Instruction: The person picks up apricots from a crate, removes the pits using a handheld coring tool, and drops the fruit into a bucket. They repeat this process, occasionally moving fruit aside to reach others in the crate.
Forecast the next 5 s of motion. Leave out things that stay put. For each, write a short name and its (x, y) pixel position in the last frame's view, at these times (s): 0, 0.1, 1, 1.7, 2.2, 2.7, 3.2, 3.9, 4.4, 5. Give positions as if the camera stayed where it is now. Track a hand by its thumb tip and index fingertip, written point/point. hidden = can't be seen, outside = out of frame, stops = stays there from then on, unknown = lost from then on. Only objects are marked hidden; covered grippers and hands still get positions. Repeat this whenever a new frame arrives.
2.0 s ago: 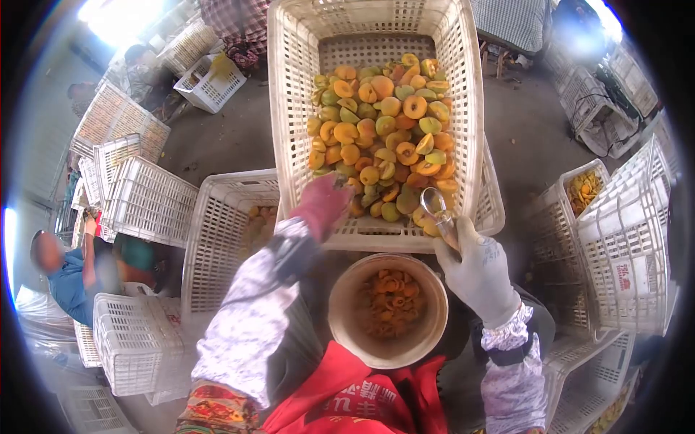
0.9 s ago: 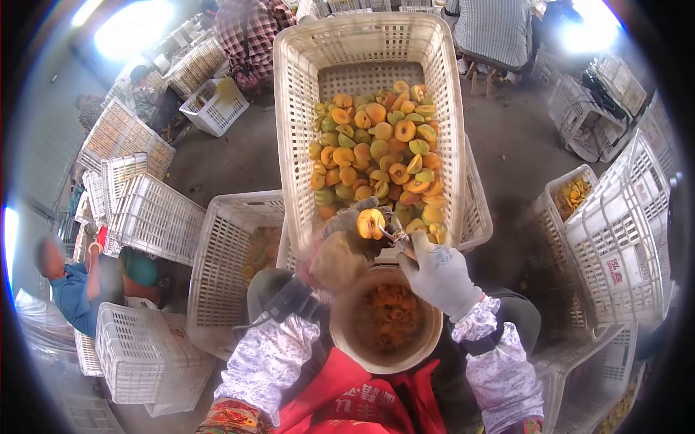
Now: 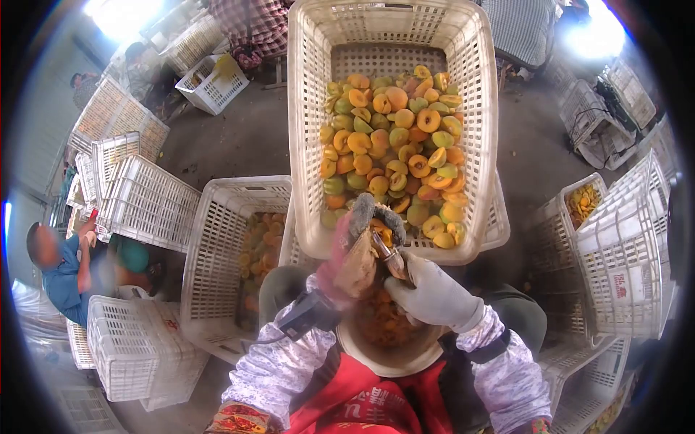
metal loop coring tool with wooden handle: (387, 254) (388, 260) (443, 272) (424, 243) (411, 240) (403, 247) (400, 256) (394, 255) (398, 259) (386, 282)
orange apricot half: hidden hidden hidden (409, 224) (397, 222) (393, 228) (394, 234) (386, 232) (392, 235) (369, 258)
left hand: (377, 222)/(391, 216) (372, 216)/(395, 216) (387, 191)/(378, 174) (406, 234)/(411, 203) (388, 217)/(400, 201) (382, 225)/(391, 203) (381, 200)/(401, 217) (371, 194)/(391, 216) (377, 194)/(390, 220) (352, 216)/(372, 235)
right hand: (391, 281)/(393, 269) (391, 288)/(393, 284) (446, 290)/(459, 278) (428, 263)/(441, 258) (413, 263)/(425, 243) (407, 270)/(411, 248) (404, 278)/(406, 252) (390, 281)/(391, 258) (395, 280)/(393, 280) (390, 305)/(386, 301)

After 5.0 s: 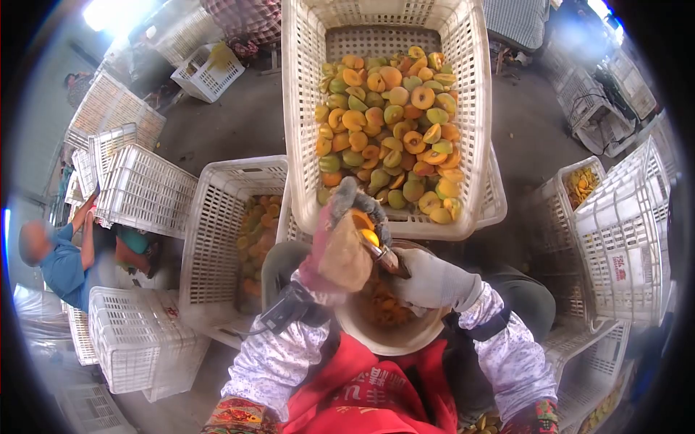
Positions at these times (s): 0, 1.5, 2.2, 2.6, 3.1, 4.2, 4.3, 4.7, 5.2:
metal loop coring tool with wooden handle: (382, 254) (431, 240) (472, 216) (460, 217) (408, 220) (398, 230) (397, 223) (406, 215) (399, 214)
orange apricot half: (364, 227) (338, 215) hidden hidden hidden hidden hidden hidden hidden
yellow-green apricot half: hidden hidden hidden (374, 167) (394, 206) (387, 216) (387, 208) (385, 189) (382, 197)
left hand: (345, 185)/(367, 204) (318, 231)/(333, 218) (394, 180)/(382, 164) (373, 171)/(378, 157) (402, 213)/(404, 189) (382, 193)/(394, 199) (382, 185)/(395, 189) (366, 178)/(386, 166) (364, 195)/(381, 177)
right hand: (386, 276)/(383, 274) (432, 253)/(447, 243) (469, 232)/(480, 216) (454, 237)/(466, 221) (409, 240)/(420, 223) (402, 246)/(406, 232) (401, 243)/(407, 230) (407, 234)/(421, 221) (401, 236)/(413, 218)

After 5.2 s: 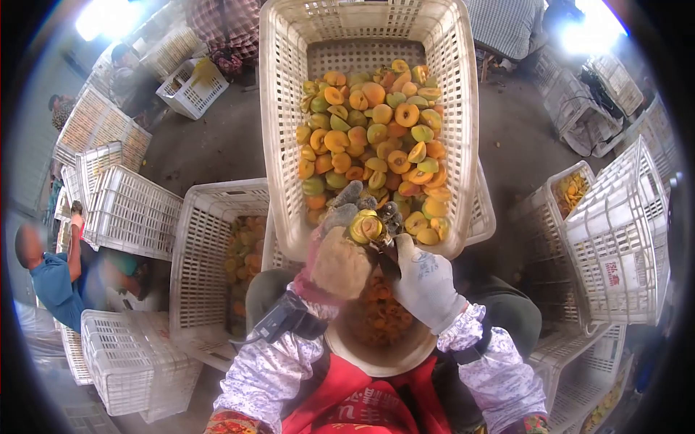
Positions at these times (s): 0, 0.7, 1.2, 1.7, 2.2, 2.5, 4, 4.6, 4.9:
metal loop coring tool with wooden handle: (384, 242) (373, 250) (374, 247) (382, 254) (433, 240) (447, 240) (370, 285) (364, 292) (363, 297)
yellow-green apricot half: (366, 227) (361, 236) (363, 233) (364, 241) (252, 261) (223, 277) hidden hidden hidden
left hand: (347, 226)/(364, 206) (347, 212)/(361, 195) (349, 213)/(356, 186) (348, 212)/(366, 198) (247, 242)/(242, 222) (223, 268)/(219, 250) (329, 233)/(365, 248) (321, 233)/(368, 254) (324, 232)/(357, 257)
right hand: (388, 264)/(399, 246) (380, 269)/(384, 247) (382, 265)/(389, 249) (384, 283)/(387, 277) (428, 254)/(439, 246) (441, 257)/(451, 250) (370, 306)/(376, 285) (364, 309)/(363, 301) (364, 320)/(361, 326)

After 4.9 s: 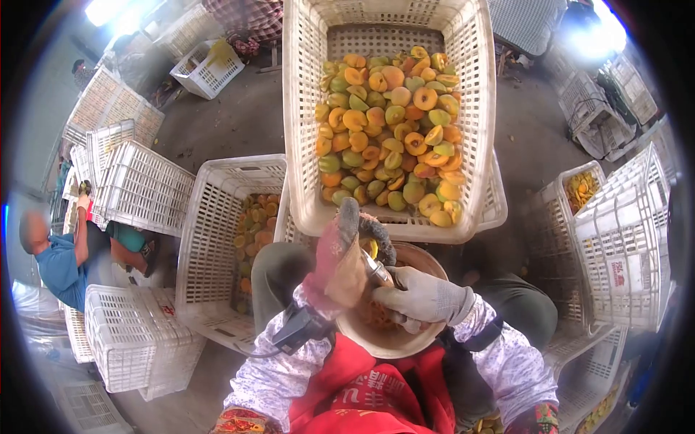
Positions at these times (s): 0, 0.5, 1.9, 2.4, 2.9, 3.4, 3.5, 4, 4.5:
metal loop coring tool with wooden handle: (377, 270) (410, 294) (454, 230) (474, 214) (458, 215) (387, 216) (380, 216) stops
yellow-green apricot half: hidden hidden hidden hidden (376, 175) (378, 199) (369, 198) (366, 203) (370, 195)
left hand: (343, 201)/(374, 228) (237, 230)/(228, 207) (248, 222)/(242, 193) (379, 197)/(380, 181) (371, 179)/(378, 166) (369, 183)/(384, 178) (343, 178)/(370, 173) (347, 173)/(373, 183) (334, 169)/(367, 175)
right hand: (377, 294)/(373, 301) (420, 308)/(434, 295) (451, 250)/(463, 233) (469, 237)/(480, 219) (454, 235)/(467, 220) (393, 237)/(402, 215) (388, 238)/(395, 214) (389, 245)/(394, 217) (384, 246)/(387, 228)

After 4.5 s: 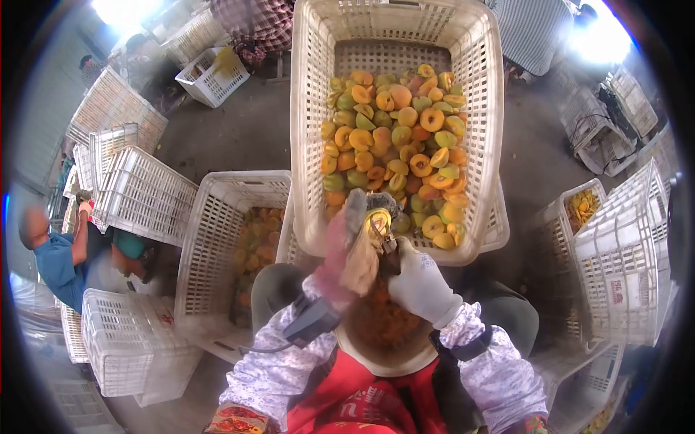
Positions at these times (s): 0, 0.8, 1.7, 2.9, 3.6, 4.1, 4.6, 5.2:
metal loop coring tool with wooden handle: (387, 241) (384, 263) (414, 316) (401, 257) (382, 247) (378, 262) (386, 251) (383, 266)
yellow-green apricot half: (378, 222) (378, 241) (256, 228) hidden hidden hidden hidden hidden
large green apricot half: (352, 220) (352, 220) (352, 220) (379, 237) (366, 230) (364, 238) (372, 236) (372, 242)
left hand: (343, 195)/(375, 202) (368, 196)/(388, 219) (256, 221)/(255, 202) (383, 242)/(384, 215) (347, 198)/(369, 206) (350, 200)/(370, 216) (355, 207)/(376, 214) (362, 205)/(382, 224)
right hand: (389, 270)/(392, 252) (382, 288)/(384, 294) (421, 326)/(432, 314) (403, 278)/(416, 258) (386, 272)/(395, 251) (378, 286)/(379, 267) (383, 278)/(396, 245) (380, 288)/(380, 271)

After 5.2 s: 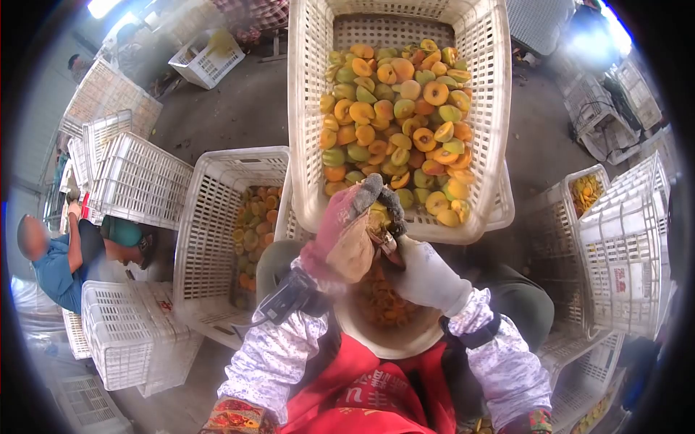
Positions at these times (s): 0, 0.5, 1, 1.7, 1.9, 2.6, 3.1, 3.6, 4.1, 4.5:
metal loop coring tool with wooden handle: (388, 243) (395, 244) (406, 249) (412, 261) (421, 250) (405, 269) (407, 303) (431, 291) (454, 276) (442, 267)
large green apricot half: (377, 217) (390, 219) (400, 221) (398, 216) (405, 217) (403, 236) hidden hidden hidden hidden
left hand: (366, 177)/(387, 197) (394, 184)/(408, 205) (391, 180)/(411, 203) (390, 197)/(413, 196) (389, 187)/(420, 196) (391, 215)/(409, 206) (246, 237)/(237, 216) (419, 291)/(427, 274) (391, 169)/(381, 151) (365, 123)/(355, 107)
right hand: (385, 266)/(385, 248) (385, 260)/(387, 271) (407, 268)/(408, 256) (416, 288)/(419, 269) (422, 272)/(428, 247) (405, 297)/(411, 305) (421, 306)/(424, 299) (442, 308)/(449, 296) (466, 291)/(475, 277) (457, 281)/(461, 263)

